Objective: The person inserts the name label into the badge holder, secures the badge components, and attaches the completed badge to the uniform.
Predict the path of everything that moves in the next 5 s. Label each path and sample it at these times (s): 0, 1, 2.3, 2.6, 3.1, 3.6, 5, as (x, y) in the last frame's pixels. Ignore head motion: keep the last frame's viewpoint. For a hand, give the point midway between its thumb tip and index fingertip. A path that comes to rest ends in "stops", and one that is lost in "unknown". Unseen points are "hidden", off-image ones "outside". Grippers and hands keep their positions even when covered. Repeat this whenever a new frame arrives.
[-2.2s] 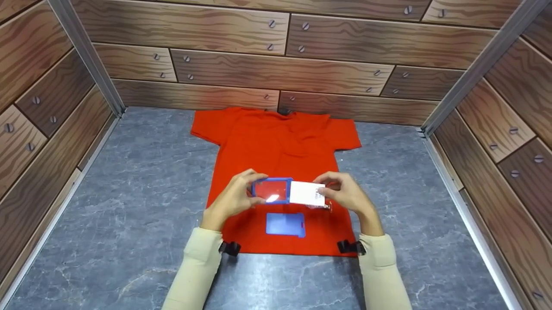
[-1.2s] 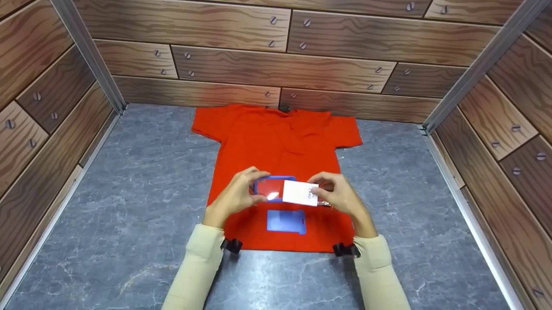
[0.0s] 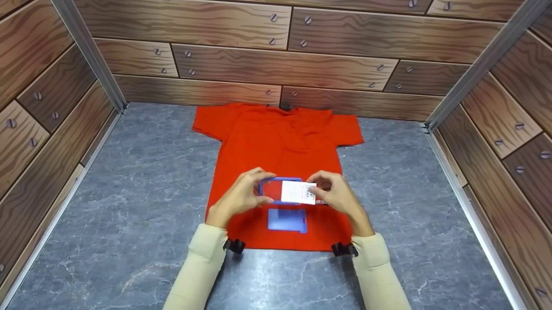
white printed name label: (298, 192) (295, 195) (292, 195) (291, 196) (289, 196) (287, 196) (274, 189)

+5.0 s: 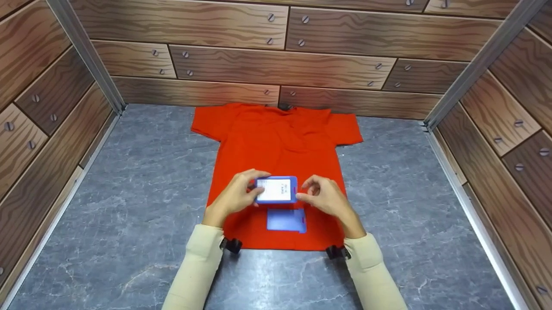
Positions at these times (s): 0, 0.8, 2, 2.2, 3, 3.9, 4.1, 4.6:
blue badge holder frame with clear window: (276, 189) (266, 184) stops
white printed name label: (273, 189) (264, 184) stops
left hand: (277, 186) (267, 182) stops
right hand: (307, 196) (298, 214) (296, 219) (297, 220) (297, 222) (295, 221) (295, 219) (297, 214)

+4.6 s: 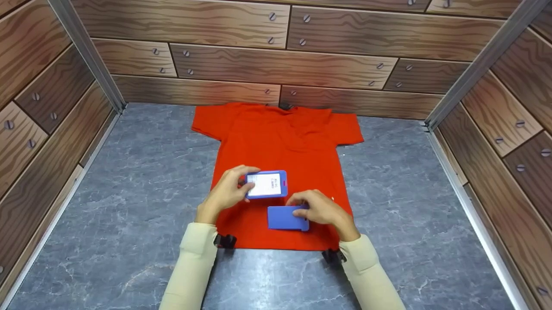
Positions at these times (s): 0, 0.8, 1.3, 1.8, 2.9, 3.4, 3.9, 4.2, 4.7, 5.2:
blue badge holder frame with clear window: (267, 184) (267, 184) (268, 186) (270, 188) (276, 192) stops
solid blue badge back cover: (288, 218) (295, 207) (298, 203) (300, 199) (304, 193) stops
left hand: (267, 182) (267, 182) (269, 183) (272, 185) (277, 188) stops
right hand: (297, 214) (305, 200) (309, 197) (311, 193) (316, 188) stops

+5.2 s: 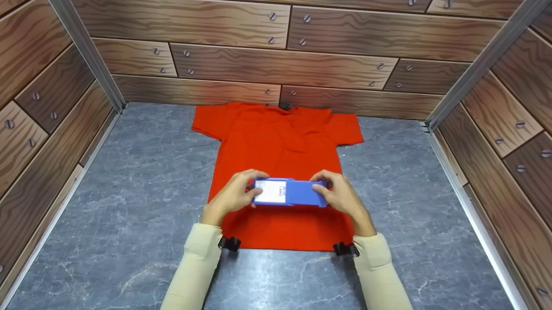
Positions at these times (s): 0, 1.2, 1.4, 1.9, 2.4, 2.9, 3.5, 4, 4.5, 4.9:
solid blue badge back cover: (306, 193) (303, 195) (303, 195) (299, 193) (299, 192) (298, 193) (298, 195) (296, 195) stops

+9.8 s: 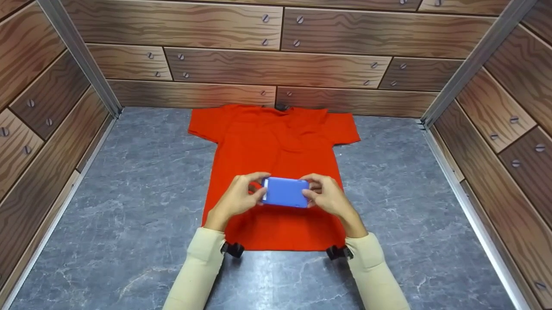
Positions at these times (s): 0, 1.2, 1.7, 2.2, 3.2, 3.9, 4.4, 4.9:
left hand: (278, 188) (281, 193) (282, 193) (282, 193) (280, 191) (287, 194) (290, 198) (290, 201)

